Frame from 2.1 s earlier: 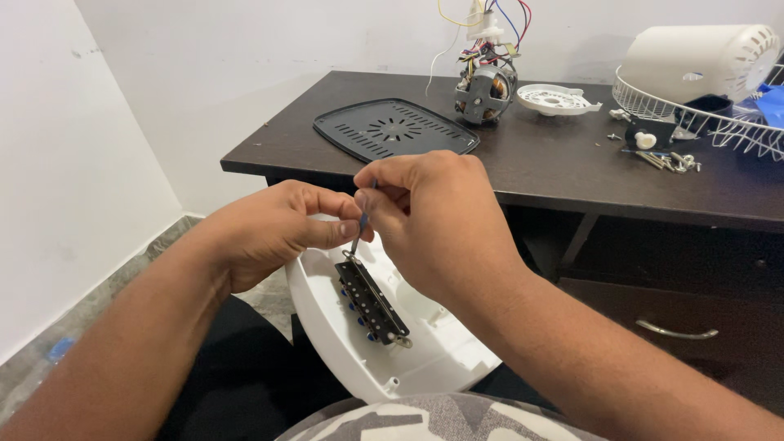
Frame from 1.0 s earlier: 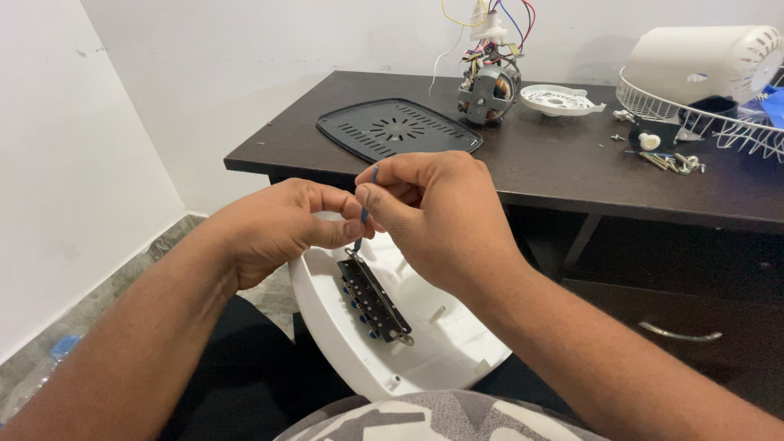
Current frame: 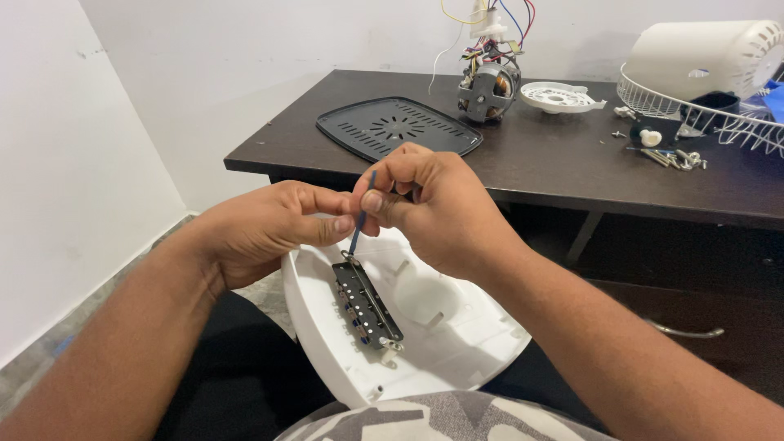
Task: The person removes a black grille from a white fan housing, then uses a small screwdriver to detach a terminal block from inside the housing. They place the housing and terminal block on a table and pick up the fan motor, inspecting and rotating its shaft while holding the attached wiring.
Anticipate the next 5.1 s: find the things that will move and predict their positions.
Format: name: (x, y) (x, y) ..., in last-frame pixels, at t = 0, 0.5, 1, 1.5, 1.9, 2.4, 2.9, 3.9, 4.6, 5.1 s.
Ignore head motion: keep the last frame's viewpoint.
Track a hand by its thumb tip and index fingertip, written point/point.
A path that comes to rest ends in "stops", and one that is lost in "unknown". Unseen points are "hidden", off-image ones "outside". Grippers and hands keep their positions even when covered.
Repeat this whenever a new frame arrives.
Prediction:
left hand: (354, 223)/(370, 230) (362, 239)/(364, 238) (362, 226)/(376, 227) (363, 229)/(373, 232) (363, 236)/(373, 226) (362, 232)/(366, 228) (363, 230)/(373, 226) (358, 236)/(366, 233) (356, 232)/(372, 227) (360, 228)/(376, 225)
right hand: (366, 198)/(368, 215) (353, 201)/(359, 212) (366, 197)/(356, 200) (360, 193)/(354, 183) (363, 190)/(355, 191) (362, 193)/(356, 174) (362, 187)/(352, 178) (365, 183)/(361, 192) stops

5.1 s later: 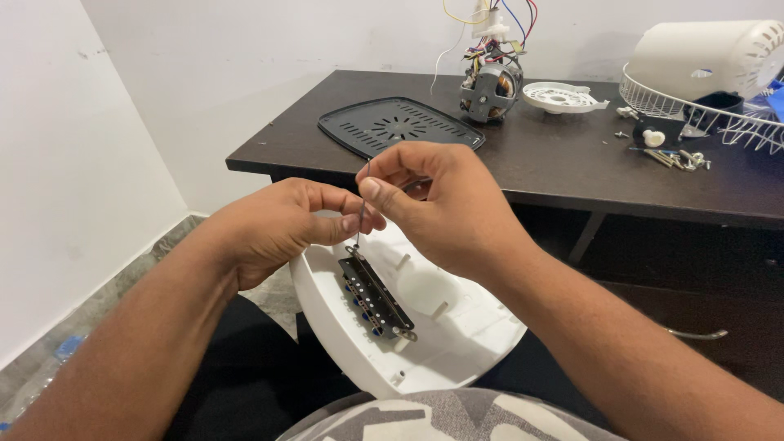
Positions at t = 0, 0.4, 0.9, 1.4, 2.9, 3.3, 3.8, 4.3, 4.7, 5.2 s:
white plastic fan base housing: (405, 304) (404, 306) (403, 305) (404, 302) (409, 297) (406, 293) (388, 300) (388, 305) (425, 322) (413, 306)
small blue screwdriver: (363, 207) (368, 208) (369, 209) (390, 187) hidden hidden hidden hidden (546, 146) (546, 146)
black switch terminal block with blue buttons: (376, 295) (376, 295) (376, 295) (376, 295) (376, 295) (376, 295) (376, 295) (376, 295) (414, 314) (419, 284)
left hand: (361, 229)/(377, 226) (363, 235)/(377, 231) (367, 239)/(364, 238) (366, 215)/(379, 217) (356, 188)/(371, 192) (351, 181)/(364, 190) (322, 195)/(352, 202) (309, 185)/(341, 202) (382, 208)/(412, 209) (377, 201)/(410, 207)
right hand: (365, 188)/(366, 191) (367, 189)/(366, 195) (369, 190)/(372, 191) (403, 169)/(394, 173) (467, 136)/(475, 135) (541, 99)/(528, 93) (518, 125)/(527, 108) (528, 124)/(566, 66) (398, 288)/(419, 305) (399, 311)/(430, 307)

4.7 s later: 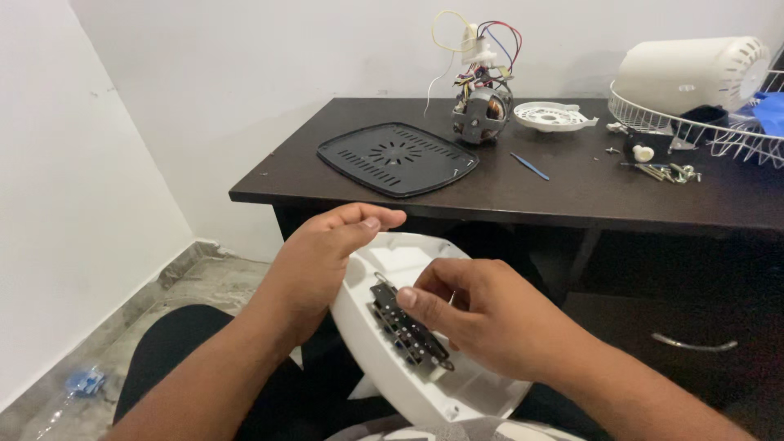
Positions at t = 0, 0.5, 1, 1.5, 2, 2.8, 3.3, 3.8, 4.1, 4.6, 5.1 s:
white plastic fan base housing: (423, 331) (410, 315) (424, 314) (428, 312) (420, 308) (416, 308) (400, 298) (283, 294) (191, 268) (155, 163) (267, 124)
black switch terminal block with blue buttons: (408, 325) (409, 295) (480, 251) (565, 204) (630, 101) (573, 140) (581, 135) (578, 132) (581, 134) (595, 131) (582, 149)
left hand: (374, 222)/(404, 220) (368, 216)/(401, 219) (362, 210)/(386, 214) (365, 208)/(392, 213) (349, 202)/(376, 210) (349, 209)/(386, 211) (310, 233)/(341, 196) (183, 212)/(225, 165) (121, 174)/(156, 123) (155, 127)/(191, 77) (308, 89)/(343, 40)
right hand: (394, 299)/(416, 315) (395, 322)/(426, 316) (499, 233)/(469, 221) (576, 147)/(537, 181) (631, 59)/(615, 82) (556, 131)/(579, 107) (570, 115)/(583, 100) (563, 126)/(577, 118) (552, 146)/(580, 120) (572, 143)/(609, 104) (580, 170)/(581, 135)

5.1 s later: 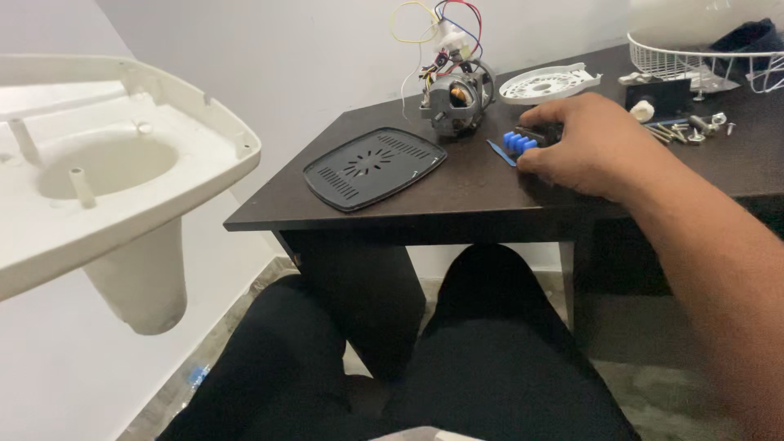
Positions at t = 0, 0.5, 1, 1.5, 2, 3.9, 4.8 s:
white plastic fan base housing: (80, 178) (182, 116) (306, 242) (257, 295) (41, 358) hidden (255, 55)
black switch terminal block with blue buttons: (532, 142) (532, 126) (495, 131) (540, 85) (479, 76) (464, 140) (456, 154)
left hand: (129, 125)/(183, 51) (213, 126)/(258, 51) (221, 146)/(266, 64) (118, 195)/(167, 100) outside unknown
right hand: (531, 168)/(533, 123) (520, 147)/(522, 109) (465, 141)/(476, 113) (540, 120)/(562, 80) (513, 95)/(534, 69) (514, 133)/(531, 127) (527, 131)/(549, 108)

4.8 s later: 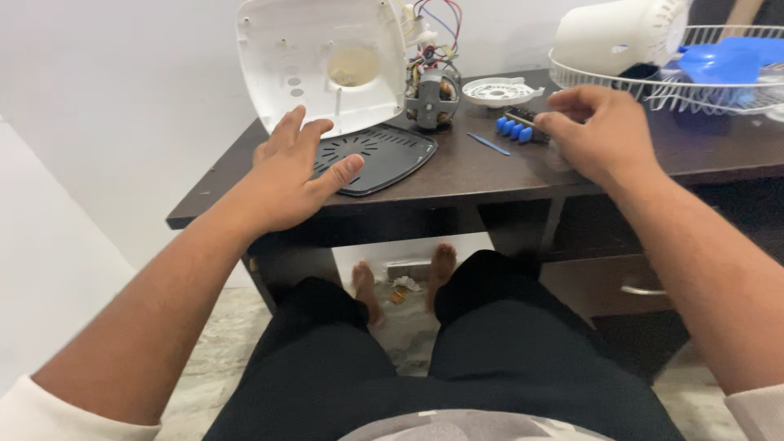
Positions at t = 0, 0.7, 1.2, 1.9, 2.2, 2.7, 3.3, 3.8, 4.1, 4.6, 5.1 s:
metal fan motor with coloured wires: (431, 93) (431, 93) (431, 93) (431, 93) (431, 93) (430, 89) (454, 47) (464, 15) (466, 113) (445, 270) (486, 267)
left hand: (353, 162)/(323, 126) (381, 176)/(345, 149) (376, 181)/(341, 158) (357, 160)/(329, 148) (359, 161)/(330, 150) (363, 155)/(332, 152) (365, 157)/(332, 152) (364, 161)/(333, 145) (286, 128)/(281, 110) (371, 266)/(370, 247) (448, 292)/(437, 259)
right hand: (541, 123)/(553, 106) (531, 135)/(545, 107) (536, 132)/(571, 64) (460, 93)/(500, 47) (399, 98)/(460, 52) (401, 107)/(465, 58) (440, 53)/(479, 45) (427, 45)/outside (422, 166)/(518, 67) (452, 326)/(472, 236) (516, 279)/(498, 232)

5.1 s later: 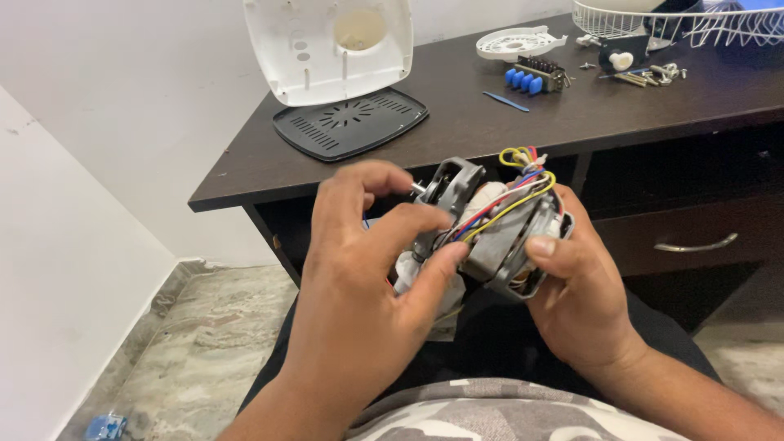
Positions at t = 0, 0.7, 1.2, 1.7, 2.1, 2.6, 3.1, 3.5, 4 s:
metal fan motor with coloured wires: (492, 229) (525, 189) (526, 188) (546, 186) (550, 192) (497, 218) (470, 210) (494, 209) (483, 224)
left hand: (453, 259)/(439, 224) (473, 278)/(447, 311) (468, 343)/(446, 348) (336, 351)/(289, 411) (448, 360)/(389, 282) (465, 264)/(465, 267) (450, 233)/(436, 266) (457, 257)/(440, 227) (429, 286)/(416, 220)
right hand: (533, 242)/(514, 193) (484, 254)/(575, 164) (483, 252)/(576, 165) (525, 222)/(595, 160) (585, 197)/(587, 165) (564, 192)/(513, 192) (523, 223)/(486, 215) (564, 244)/(487, 215) (519, 261)/(489, 236)

